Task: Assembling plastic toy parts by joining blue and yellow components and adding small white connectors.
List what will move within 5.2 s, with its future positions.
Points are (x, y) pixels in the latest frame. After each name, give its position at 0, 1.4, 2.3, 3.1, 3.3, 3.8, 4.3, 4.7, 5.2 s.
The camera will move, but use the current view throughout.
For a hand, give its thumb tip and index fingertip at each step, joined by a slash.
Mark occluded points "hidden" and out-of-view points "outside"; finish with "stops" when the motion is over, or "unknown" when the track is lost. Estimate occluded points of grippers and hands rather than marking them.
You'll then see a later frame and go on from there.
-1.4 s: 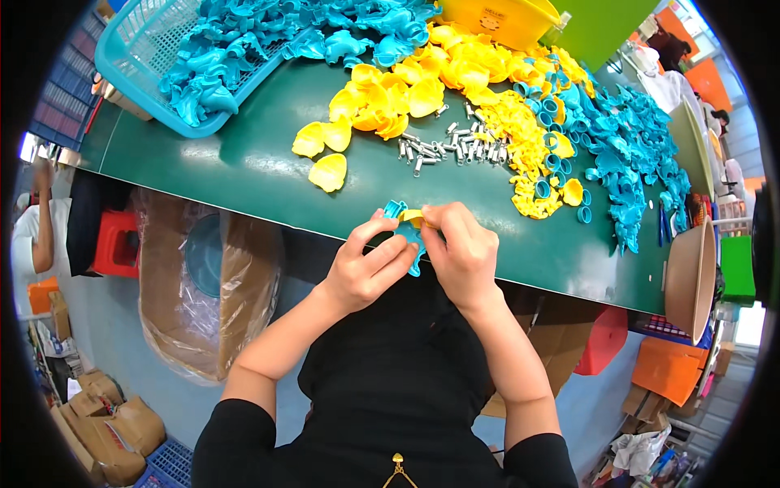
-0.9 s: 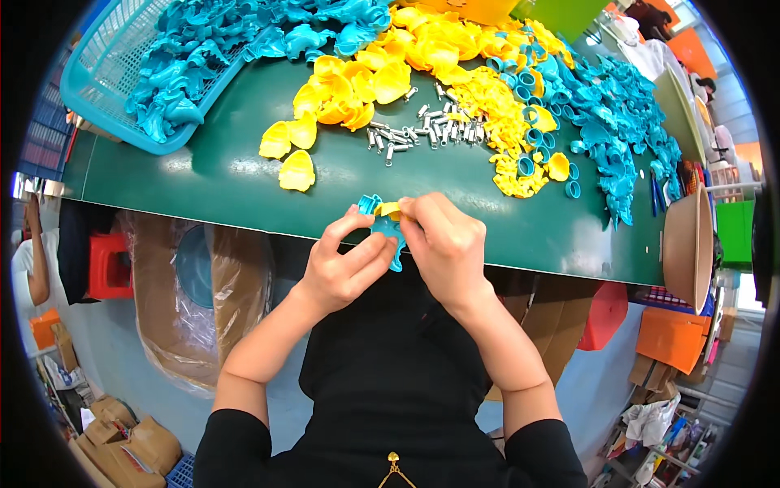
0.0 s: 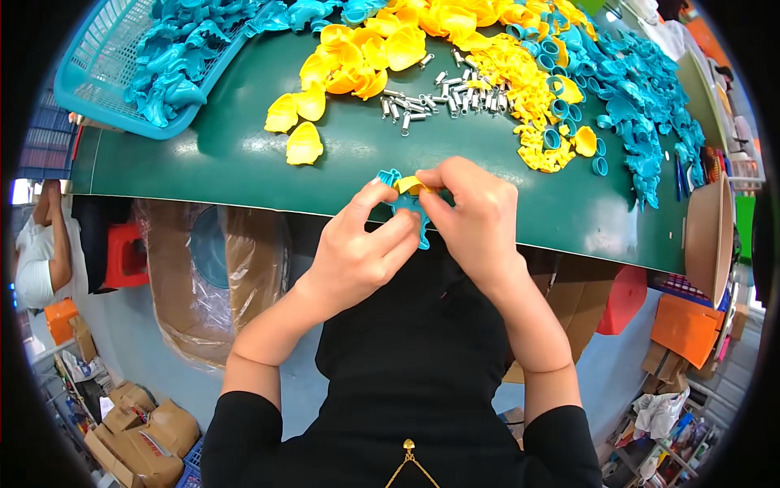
blue toy shell half: (408, 210) (447, 205) (500, 275) (496, 263) (500, 248) (496, 256) (506, 224) (507, 220) (490, 210)
yellow curved toy panel: (409, 184) (442, 193) (484, 272) (491, 286) (500, 275) (504, 284) (511, 247) (533, 248) hidden
small yellow toothed strip: hidden (467, 195) (516, 253) (504, 241) (500, 232) (511, 247) (498, 236) (486, 226) (492, 216)
blue toy shell cover: hidden (649, 188) (649, 188) (587, 209) (584, 219) (534, 261) (524, 271) (510, 253) (490, 224)
left hand: (398, 229)/(406, 224) (434, 234)/(459, 217) (477, 235)/(525, 245) (485, 279)/(507, 223) (498, 279)/(502, 202) (503, 297)/(509, 208) (491, 244)/(493, 194) (496, 246)/(501, 204) (500, 237)/(501, 200)
right hand: (429, 189)/(427, 179) (474, 207)/(475, 195) (610, 224)/(617, 210) (578, 196)/(588, 165) (569, 228)/(596, 201) (510, 282)/(531, 232) (489, 288)/(537, 224) (516, 274)/(540, 225) (506, 235)/(512, 203)

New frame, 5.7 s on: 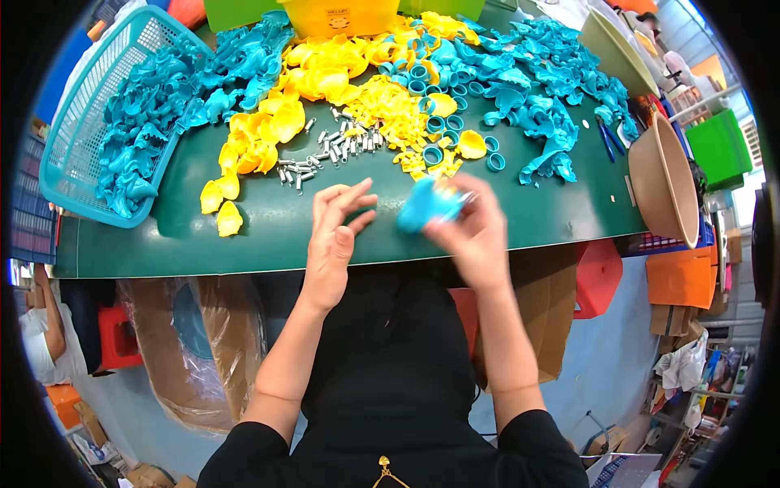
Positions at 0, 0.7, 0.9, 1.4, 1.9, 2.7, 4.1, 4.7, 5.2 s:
blue toy shell half: (435, 198) (434, 132) (490, 197) (525, 321) hidden hidden hidden hidden hidden
blue toy shell cover: (424, 210) (430, 141) (485, 208) (527, 325) hidden hidden hidden hidden hidden
blue toy shell half: hidden hidden hidden (116, 154) (116, 154) (262, 269) (332, 222) (331, 224) (319, 223)
small metal spring: hidden hidden hidden hidden hidden (354, 230) (376, 206) stops
small yellow toothed strip: hidden hidden hidden hidden hidden hidden hidden (419, 222) (377, 223)
left hand: (357, 221)/(378, 199) (375, 212)/(387, 200) (338, 236)/(345, 221) (187, 182)/(185, 167) (207, 148)/(202, 145) (337, 281)/(331, 264) (372, 258)/(372, 247) stops
right hand: (423, 225)/(440, 181) (433, 151)/(443, 121) (484, 207)/(497, 178) (539, 290)/(545, 284) (341, 195)/(343, 181) (353, 236)/(356, 225) (410, 209)/(398, 186) (429, 224)/(428, 215) (386, 240)/(384, 227)

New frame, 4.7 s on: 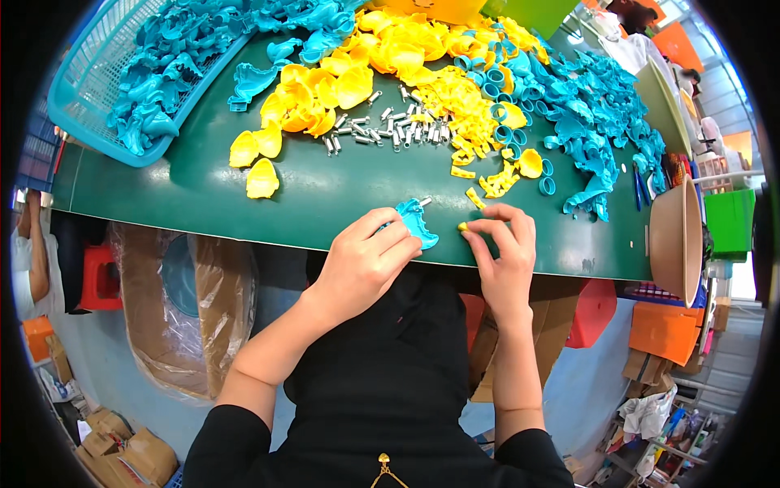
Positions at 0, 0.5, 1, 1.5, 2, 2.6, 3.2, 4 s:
blue toy shell half: (416, 223) (402, 218) (377, 246) (366, 222) (373, 219) (398, 216) (552, 312) (557, 260)
small metal spring: (425, 201) (421, 198) (417, 229) hidden hidden hidden (467, 272) (443, 266)
small yellow toothed strip: (463, 227) (421, 219) (397, 246) (407, 247) (407, 248) (400, 255) (476, 297) (459, 244)
yellow curved toy panel: hidden hidden (361, 91) (400, 214) (398, 214) (394, 214) (439, 294) (465, 284)
blue toy shell cover: hidden hidden hidden (588, 198) (588, 198) (588, 198) (588, 201) (520, 252)
left hand: (410, 254)/(412, 245) (406, 250)/(411, 241) (388, 255)/(386, 236) (384, 254)/(388, 244) (380, 255)/(388, 246) (384, 256)/(387, 246) (431, 279)/(465, 276) (458, 287)/(459, 216)
right hand: (472, 231)/(474, 222) (427, 239)/(428, 225) (368, 88)/(385, 90) (416, 218)/(407, 198) (414, 218)/(414, 209) (409, 231)/(407, 205) (577, 199)/(597, 198) (507, 263)/(523, 222)

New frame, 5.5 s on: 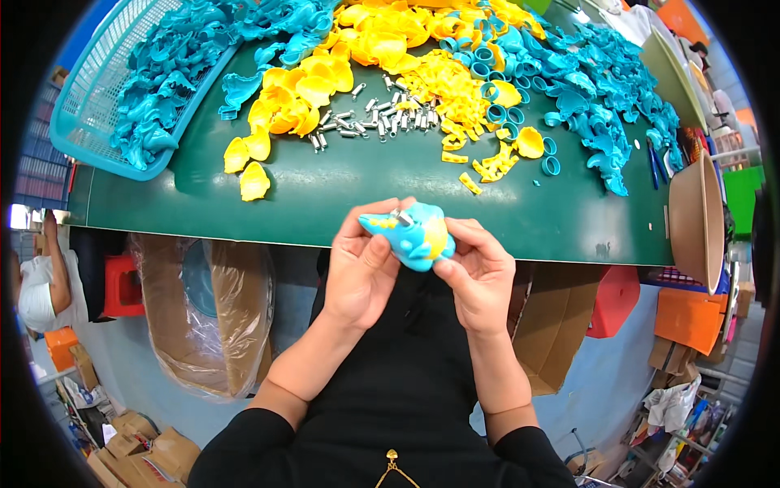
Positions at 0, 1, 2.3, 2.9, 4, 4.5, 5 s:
blue toy shell half: (412, 215) (410, 215) (583, 146) (553, 146) hidden hidden hidden
small metal spring: (402, 218) (367, 218) hidden hidden hidden hidden hidden
small yellow toothed strip: (383, 223) hidden (590, 144) (554, 138) hidden hidden hidden
yellow curved toy panel: (435, 237) (413, 237) hidden hidden hidden hidden hidden
blue toy shell cover: (411, 246) (424, 260) (577, 152) (548, 153) hidden hidden hidden
blue toy shell half: (239, 91) (239, 91) (239, 91) (239, 91) (345, 221) (354, 229) (340, 225)
small metal spring: hidden hidden hidden hidden hidden (381, 214) (363, 206)
left hand: (386, 244)/(393, 196) (371, 240)/(370, 214) (451, 232)/(453, 209) (456, 246)/(458, 231) (343, 248)/(347, 231) (349, 256)/(356, 231) (344, 247)/(343, 227)
right hand: (436, 264)/(445, 218) (401, 281)/(432, 222) (560, 164)/(580, 136) (536, 168)/(561, 137) (361, 136)/(362, 128) (386, 210)/(382, 207) (375, 199)/(381, 204)

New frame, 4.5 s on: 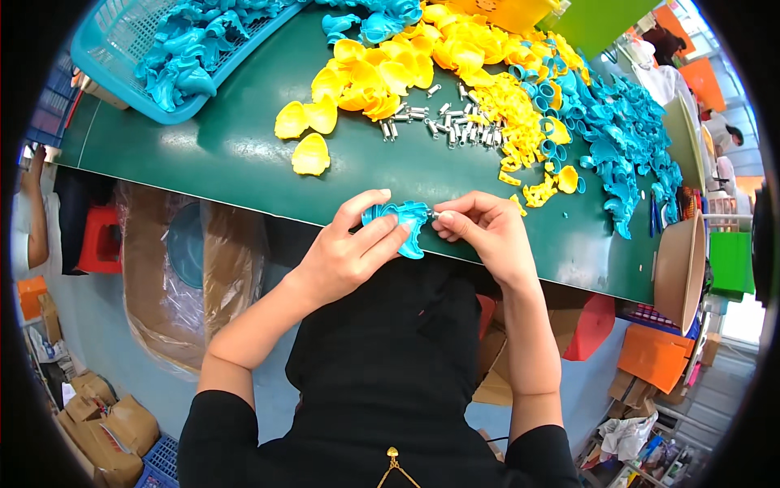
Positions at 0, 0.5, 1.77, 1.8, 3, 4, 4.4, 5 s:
blue toy shell half: (403, 224) (391, 218) (447, 223) (446, 220) (414, 220) (465, 293) (480, 275) (476, 279)
small metal spring: (433, 216) (417, 204) (456, 202) (456, 202) hidden (472, 253) (462, 242) (456, 266)
small yellow toothed strip: hidden hidden (458, 221) (457, 221) (433, 248) (485, 279) (485, 251) (477, 259)
yellow curved toy panel: hidden hidden hidden hidden (432, 209) (444, 279) (460, 282) (466, 300)
blue toy shell cover: hidden hidden hidden hidden hidden hidden (628, 165) (536, 249)
left hand: (384, 250)/(404, 228) (385, 241)/(394, 221) (435, 253)/(450, 241) (436, 254)/(450, 241) (408, 249)/(423, 234) (444, 260)/(475, 267) (449, 257)/(479, 238) (456, 290)/(486, 242)
right hand: (440, 213)/(433, 208) (432, 200)/(433, 206) (465, 234)/(465, 225) (468, 236)/(467, 227) (439, 213)/(440, 199) (606, 167)/(604, 175) (627, 155)/(630, 164) (551, 235)/(560, 239)

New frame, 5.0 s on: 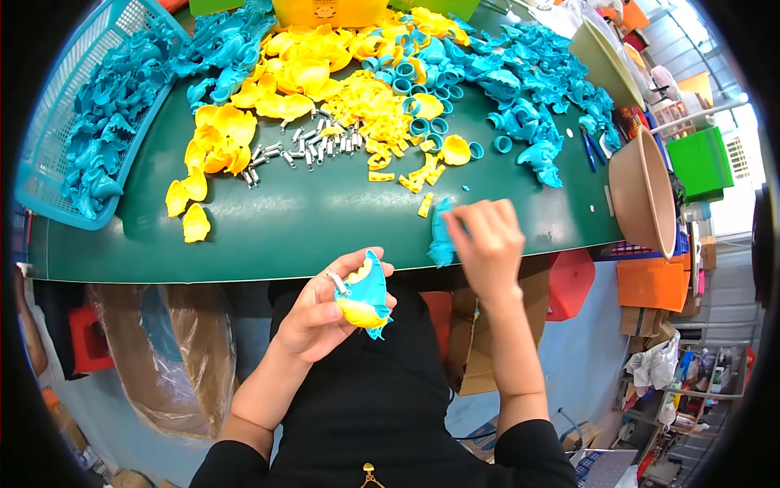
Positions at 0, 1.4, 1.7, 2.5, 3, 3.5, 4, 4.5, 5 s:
blue toy shell half: (368, 290) (368, 284) (369, 290) (363, 275) (363, 248) (373, 250) (474, 193) (491, 131) (530, 157)
small metal spring: (339, 284) (370, 299) (373, 305) (326, 279) (384, 255) (404, 255) (503, 195) hidden hidden
small yellow toothed strip: (360, 271) (374, 273) (377, 280) (363, 267) (355, 258) (374, 257) (487, 189) (496, 128) hidden
yellow curved toy panel: (361, 315) (378, 311) (380, 318) (369, 297) hidden hidden hidden hidden hidden
blue toy shell cover: (442, 234) (395, 279) (395, 288) (386, 313) (364, 266) (371, 263) (460, 205) (484, 138) (526, 164)
left hand: (336, 310)/(374, 249) (380, 320)/(367, 240) (375, 325)/(370, 247) (332, 306)/(348, 256) (368, 280)/(361, 230) (389, 271)/(385, 238) (379, 267)/(370, 230) (384, 272)/(385, 257) (378, 286)/(381, 265)
right hand: (456, 213)/(464, 215) (383, 310)/(396, 252) (384, 321)/(393, 264) (371, 329)/(391, 282) (383, 282)/(387, 231) (394, 268)/(391, 239) (454, 217)/(472, 176) (475, 148)/(489, 124) (516, 171)/(531, 151)

